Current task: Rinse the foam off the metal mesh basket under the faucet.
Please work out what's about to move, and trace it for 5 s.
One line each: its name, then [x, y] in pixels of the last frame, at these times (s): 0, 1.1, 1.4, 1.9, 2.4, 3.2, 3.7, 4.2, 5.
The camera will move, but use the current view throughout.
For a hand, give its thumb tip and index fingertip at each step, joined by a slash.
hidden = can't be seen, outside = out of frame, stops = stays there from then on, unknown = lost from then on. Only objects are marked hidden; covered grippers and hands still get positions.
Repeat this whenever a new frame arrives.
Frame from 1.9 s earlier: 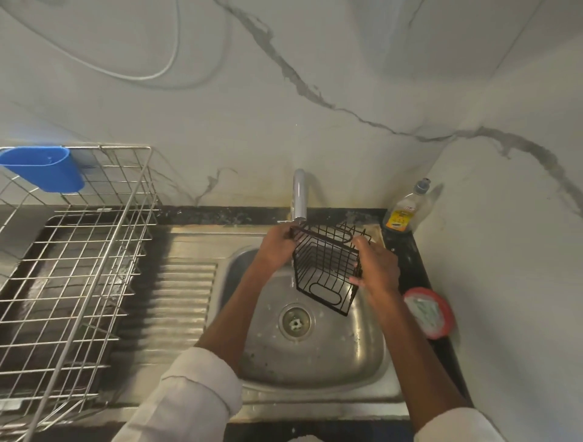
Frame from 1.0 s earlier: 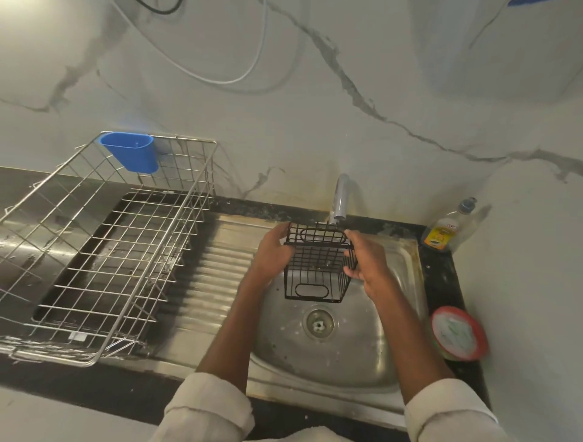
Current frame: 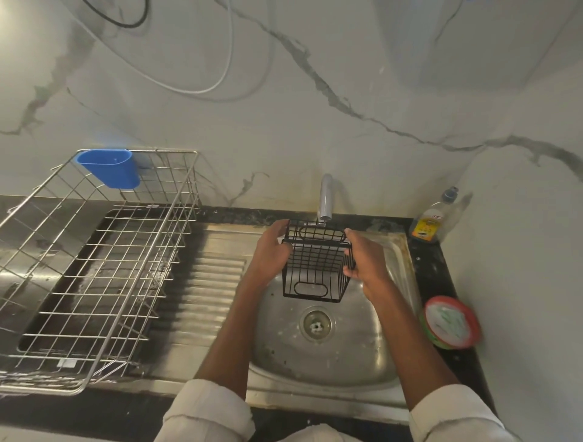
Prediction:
black wire mesh basket: [317, 262] [297, 262] [293, 257] [324, 265] [351, 271] [337, 265] [319, 280] [316, 288] [348, 270]
left hand: [285, 252]/[285, 223] [292, 273]/[265, 242] [294, 269]/[265, 242] [293, 258]/[300, 228] [332, 223]/[338, 228] [311, 244]/[316, 244] [274, 239]/[286, 257] [286, 252]/[292, 265] [307, 258]/[324, 277]
right hand: [348, 230]/[347, 235] [327, 219]/[315, 228] [309, 211]/[306, 213] [347, 243]/[345, 255] [367, 253]/[367, 262] [341, 256]/[346, 270] [378, 263]/[363, 282] [359, 256]/[347, 286] [367, 276]/[386, 243]

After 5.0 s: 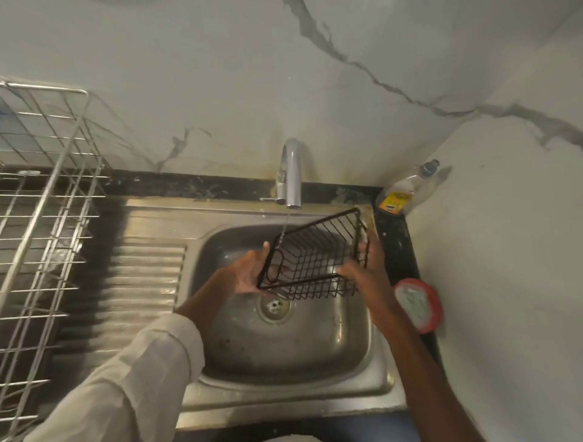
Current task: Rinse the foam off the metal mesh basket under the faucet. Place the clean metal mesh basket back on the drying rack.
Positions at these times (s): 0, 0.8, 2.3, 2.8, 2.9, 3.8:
black wire mesh basket: [315, 257] [316, 259] [290, 274] [303, 276] [304, 278] [289, 288]
chrome faucet lever: [268, 199] [268, 199] [268, 199] [268, 199] [269, 197] [279, 196]
left hand: [265, 240]/[285, 260] [247, 213]/[272, 220] [232, 271]/[240, 260] [245, 190]/[257, 205] [248, 177]/[266, 194] [233, 274]/[241, 273]
right hand: [340, 272]/[361, 229] [349, 280]/[366, 249] [334, 279]/[333, 259] [358, 292]/[353, 276] [355, 295]/[352, 280] [342, 295]/[356, 255]

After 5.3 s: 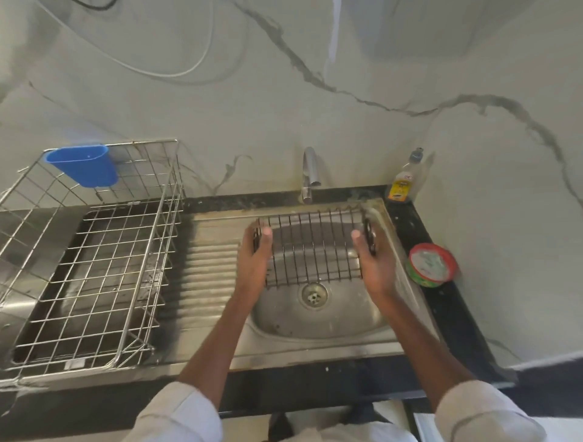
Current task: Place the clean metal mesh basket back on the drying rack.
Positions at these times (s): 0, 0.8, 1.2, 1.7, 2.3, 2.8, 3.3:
black wire mesh basket: [312, 247] [327, 272] [335, 248] [290, 216] [62, 207] [77, 248] [90, 266]
left hand: [269, 228]/[267, 224] [293, 251]/[286, 254] [274, 237]/[270, 240] [198, 214]/[200, 206] outside/[18, 180] [38, 231]/[50, 241] [58, 248]/[57, 254]
right hand: [354, 232]/[367, 217] [383, 246]/[379, 277] [390, 239]/[409, 234] [332, 201]/[335, 205] [60, 148]/[111, 164] [85, 220]/[115, 226] [103, 233]/[134, 236]

